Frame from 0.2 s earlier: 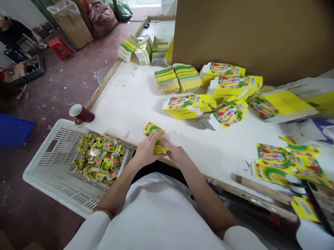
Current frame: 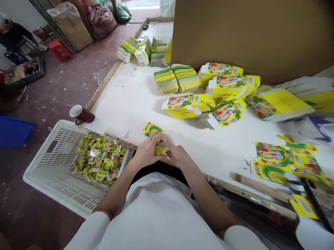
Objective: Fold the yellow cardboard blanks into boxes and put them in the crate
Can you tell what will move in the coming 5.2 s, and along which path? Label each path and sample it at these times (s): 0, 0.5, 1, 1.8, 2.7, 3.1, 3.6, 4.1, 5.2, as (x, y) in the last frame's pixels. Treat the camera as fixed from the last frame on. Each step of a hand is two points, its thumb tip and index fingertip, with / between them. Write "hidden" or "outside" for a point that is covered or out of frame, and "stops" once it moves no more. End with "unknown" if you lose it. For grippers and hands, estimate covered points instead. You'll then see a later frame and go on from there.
small yellow cardboard box: (160, 147) (158, 144) (153, 135) (130, 144) hidden hidden hidden hidden hidden
small yellow cardboard box: (154, 130) (154, 130) (154, 130) (154, 130) (145, 138) (146, 137) (150, 143) (159, 150) (155, 141)
left hand: (166, 155)/(165, 136) (158, 148)/(157, 130) (136, 126)/(139, 122) (113, 136)/(118, 133) (135, 136)/(149, 131) (137, 134)/(151, 133) (156, 153)/(145, 125) (161, 155)/(163, 139) (144, 132)/(142, 133)
right hand: (163, 138)/(155, 132) (159, 147)/(155, 132) (159, 142)/(157, 132) (146, 151)/(150, 132) (153, 150)/(156, 137) (149, 148)/(150, 138) (161, 143)/(155, 143) (159, 142)/(151, 136) (158, 149)/(155, 142)

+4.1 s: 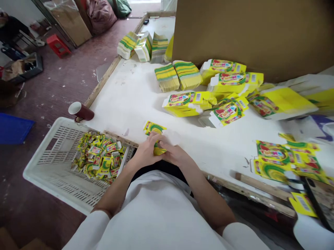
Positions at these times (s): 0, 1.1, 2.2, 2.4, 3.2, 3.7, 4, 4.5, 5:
small yellow cardboard box: (159, 148) (154, 139) (105, 170) stops
small yellow cardboard box: (155, 128) (155, 128) (152, 132) (146, 134) (152, 134) (152, 141) (158, 144) (154, 141) (154, 136)
left hand: (160, 153)/(163, 137) (143, 130)/(142, 130) (139, 140)/(132, 134) (147, 134)/(150, 131) (141, 132)/(142, 129) (159, 149)/(155, 132) (163, 151)/(160, 135) (157, 147)/(156, 129) (158, 147)/(146, 127)
right hand: (159, 140)/(151, 134) (157, 147)/(154, 140) (159, 140)/(163, 130) (153, 145)/(159, 133) (158, 139)/(160, 139) (163, 142)/(172, 122) (157, 136)/(154, 130) (157, 144)/(151, 132) (163, 142)/(159, 135)

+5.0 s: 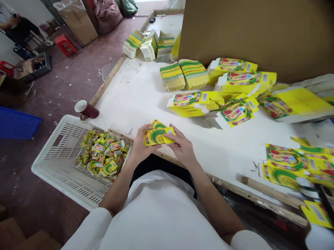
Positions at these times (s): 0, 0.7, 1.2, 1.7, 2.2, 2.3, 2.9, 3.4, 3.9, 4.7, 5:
small yellow cardboard box: (159, 136) (158, 137) (132, 147) (113, 154) stops
small yellow cardboard box: (159, 126) (159, 126) (159, 130) (156, 132) (145, 132) (142, 133) (152, 135) (154, 139) (161, 145) (159, 131) (154, 133)
left hand: (162, 147)/(151, 126) (147, 127)/(149, 128) (99, 145)/(80, 144) (144, 140)/(140, 136) (142, 127)/(151, 125) (139, 127)/(147, 127) (147, 133)/(149, 132) (162, 147)/(158, 130) (164, 152)/(164, 138) (147, 130)/(141, 122) (133, 127)/(137, 122)
right hand: (167, 142)/(163, 134) (158, 144)/(163, 130) (163, 140)/(165, 131) (164, 141)/(165, 131) (152, 148)/(154, 136) (149, 150)/(150, 136) (163, 140)/(159, 136) (163, 143)/(173, 122) (164, 138)/(158, 129) (164, 140)/(162, 131) (160, 146)/(156, 138)

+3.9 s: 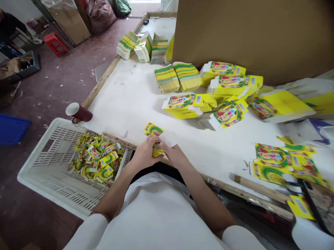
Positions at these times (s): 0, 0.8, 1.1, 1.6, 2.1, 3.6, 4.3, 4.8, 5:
small yellow cardboard box: (157, 150) (152, 135) (149, 138) (135, 146) hidden hidden hidden hidden hidden
small yellow cardboard box: (154, 130) (154, 130) (154, 130) (154, 130) (153, 133) (158, 143) (158, 142) (150, 138) (149, 138)
left hand: (160, 155)/(160, 141) (143, 133)/(136, 125) (128, 130)/(133, 125) (116, 138)/(118, 134) (108, 145)/(97, 143) (164, 150)/(158, 130) (160, 149)/(151, 131) (129, 129)/(138, 128) (132, 132)/(140, 130)
right hand: (160, 141)/(154, 132) (161, 143)/(158, 134) (157, 149)/(152, 141) (144, 154)/(150, 133) (159, 143)/(158, 133) (164, 137)/(161, 127) (164, 143)/(159, 132) (160, 144)/(157, 134) (158, 144)/(153, 135)

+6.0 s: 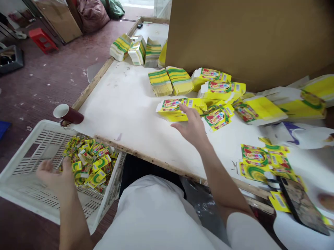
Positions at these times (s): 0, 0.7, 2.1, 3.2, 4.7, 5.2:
stack of yellow cardboard blanks: (178, 109) (159, 126) (161, 132) (160, 136) (158, 164) (160, 166)
left hand: (73, 157)/(51, 157) (137, 128)/(143, 127) (151, 148)/(143, 121) (158, 142)/(162, 133) unknown
right hand: (170, 122)/(177, 104) (164, 130)/(156, 113) (167, 149)/(161, 125) (155, 147)/(168, 122) (166, 154)/(171, 144) (185, 145)/(185, 148)

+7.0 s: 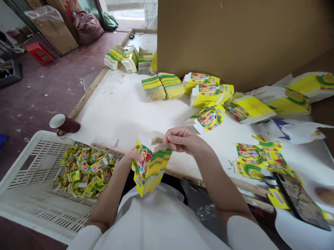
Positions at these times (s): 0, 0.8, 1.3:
stack of yellow cardboard blanks: (151, 165) (148, 162) (148, 150)
left hand: (145, 158)/(152, 153) (149, 159)/(157, 152) (139, 138)/(146, 137)
right hand: (167, 139)/(164, 145) (167, 142)/(163, 147) (163, 155)/(162, 160)

